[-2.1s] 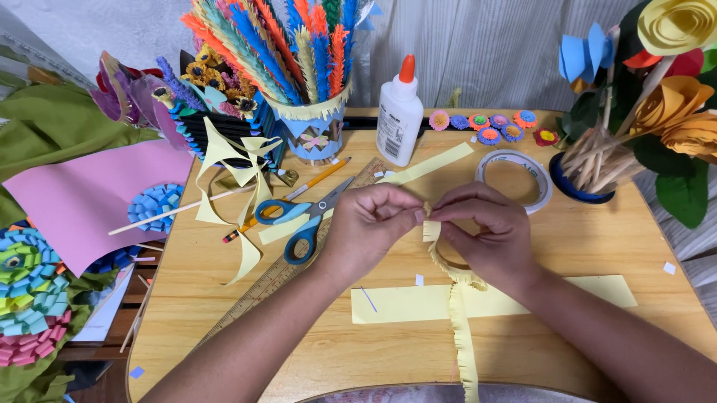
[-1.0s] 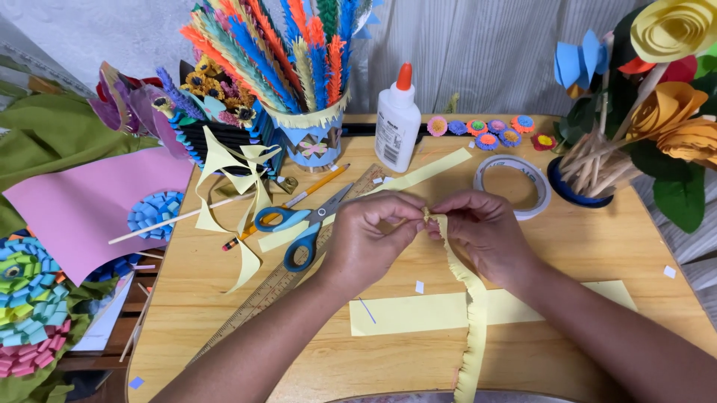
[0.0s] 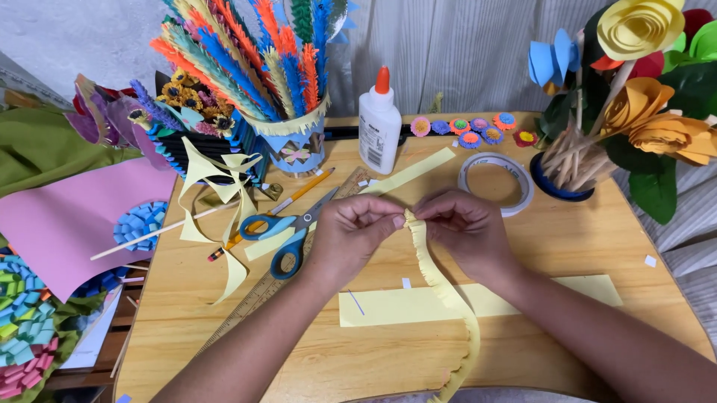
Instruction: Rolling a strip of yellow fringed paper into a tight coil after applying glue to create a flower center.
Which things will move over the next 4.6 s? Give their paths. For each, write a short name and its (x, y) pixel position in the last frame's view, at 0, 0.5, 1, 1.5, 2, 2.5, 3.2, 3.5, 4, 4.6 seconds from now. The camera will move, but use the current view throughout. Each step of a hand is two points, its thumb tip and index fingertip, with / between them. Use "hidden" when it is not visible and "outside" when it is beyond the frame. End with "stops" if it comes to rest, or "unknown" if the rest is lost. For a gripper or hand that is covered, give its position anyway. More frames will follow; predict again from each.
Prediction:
yellow fringed paper strip: (450, 294) (450, 294) (450, 291) (445, 291) (447, 290) (447, 287) (452, 285) (452, 285) (448, 280) (450, 276)

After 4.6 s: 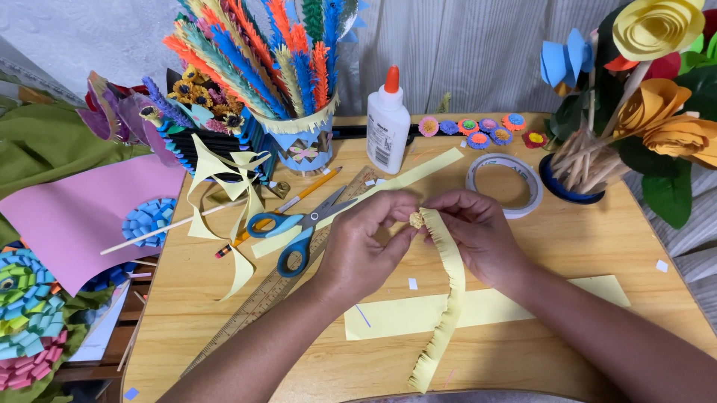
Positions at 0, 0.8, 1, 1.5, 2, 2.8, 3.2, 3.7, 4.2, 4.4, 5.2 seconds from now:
yellow fringed paper strip: (457, 278) (458, 274) (457, 274) (456, 263) (457, 264) (452, 263) (453, 263) (454, 262) (454, 261) (447, 257) (445, 258)

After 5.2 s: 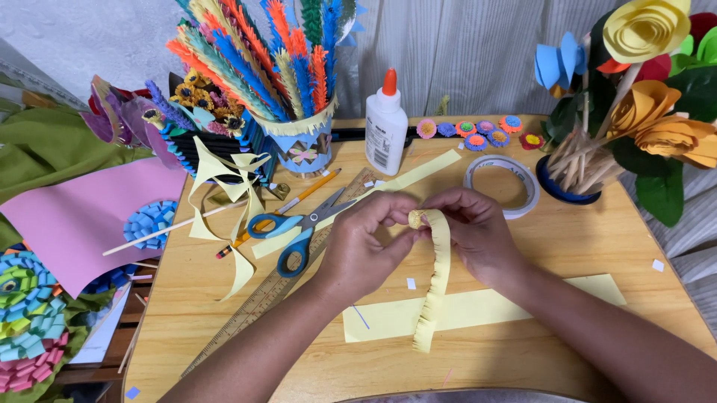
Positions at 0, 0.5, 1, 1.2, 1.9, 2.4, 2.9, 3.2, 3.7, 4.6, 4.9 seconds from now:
yellow fringed paper strip: (443, 257) (439, 254) (440, 257) (439, 254) (439, 279) (396, 262) (382, 265) (381, 264) (375, 267) stops
left hand: (414, 235)/(419, 208) (411, 230)/(417, 209) (407, 227)/(422, 211) (415, 234)/(415, 204) (417, 231)/(416, 213) (398, 228)/(407, 215) (400, 230)/(410, 226) (402, 227)/(408, 222) (404, 227)/(407, 225) (404, 230)/(407, 230) (409, 233)/(420, 226)
right hand: (424, 216)/(422, 206) (426, 215)/(423, 205) (425, 218)/(423, 207) (430, 213)/(432, 201) (424, 225)/(431, 214) (418, 236)/(406, 216) (417, 237)/(408, 217) (417, 234)/(409, 216) (418, 232)/(409, 208) (413, 241)/(409, 218) (409, 250)/(406, 221)

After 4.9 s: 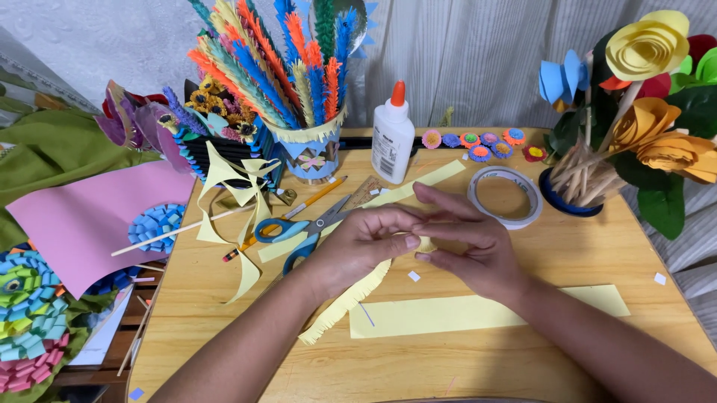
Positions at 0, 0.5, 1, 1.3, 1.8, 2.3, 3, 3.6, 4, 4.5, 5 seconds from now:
yellow fringed paper strip: (380, 270) (388, 276) (418, 237) (415, 239) (424, 252) (427, 256) (420, 237) (418, 240) (424, 243) stops
left hand: (416, 240)/(427, 234) (424, 243)/(424, 233) (405, 236)/(409, 236) (399, 235)/(401, 238) (415, 244)/(421, 240) (422, 251)/(430, 245) (418, 241)/(418, 231) (404, 237)/(410, 239) (414, 242)/(419, 239) (422, 236)/(432, 231) (420, 242)/(424, 234)
right hand: (416, 256)/(413, 228) (422, 246)/(422, 223) (427, 240)/(422, 222) (425, 244)/(420, 228) (418, 264)/(417, 241) (418, 269)/(418, 237) (422, 243)/(419, 225) (420, 247)/(418, 228) (416, 255)/(418, 229) (417, 251)/(419, 211) (423, 243)/(420, 227)

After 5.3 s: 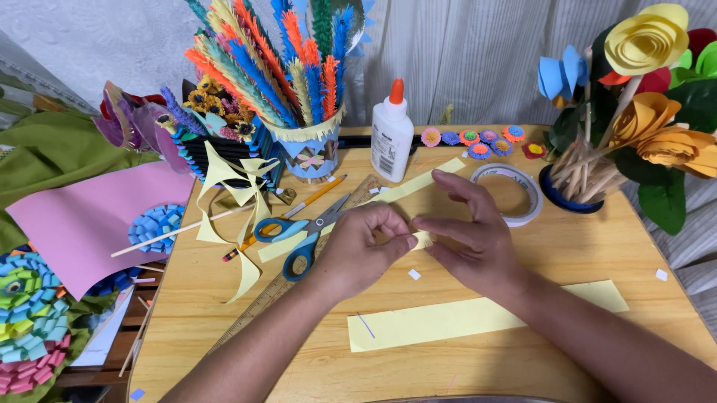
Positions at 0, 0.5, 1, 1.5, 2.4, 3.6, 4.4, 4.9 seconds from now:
left hand: (410, 242)/(411, 240) (398, 240)/(402, 243) (420, 243)/(425, 234) (425, 238)/(431, 231) (410, 236)/(409, 228) (400, 234)/(405, 237) (422, 236)/(431, 232) (423, 238)/(425, 236)
right hand: (425, 240)/(418, 224) (414, 249)/(410, 233) (416, 262)/(416, 231) (413, 255)/(415, 217) (426, 237)/(419, 221) (412, 247)/(415, 228) (417, 251)/(421, 215) (422, 238)/(420, 225)

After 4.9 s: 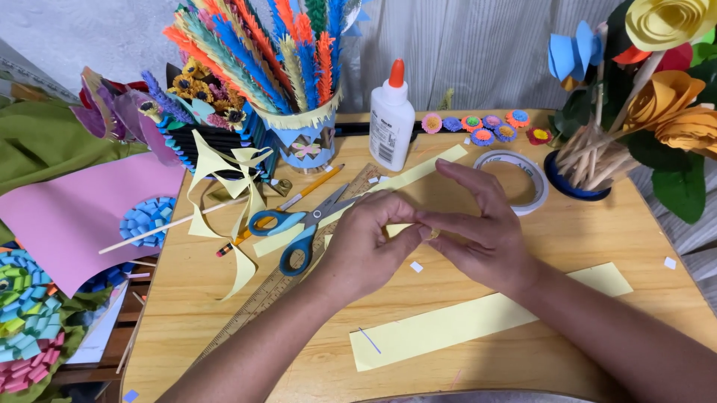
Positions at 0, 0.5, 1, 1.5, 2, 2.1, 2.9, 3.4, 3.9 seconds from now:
left hand: (425, 230)/(427, 227) (404, 221)/(406, 226) (410, 225)/(414, 227) (432, 233)/(442, 228) (422, 228)/(425, 222) (420, 225)/(422, 225) (403, 229)/(402, 233) (414, 233)/(420, 229) (422, 235)/(432, 230)
right hand: (423, 230)/(422, 217) (421, 234)/(421, 218) (414, 247)/(421, 223) (425, 257)/(425, 223) (420, 238)/(422, 216) (422, 236)/(423, 217) (415, 242)/(419, 227) stops

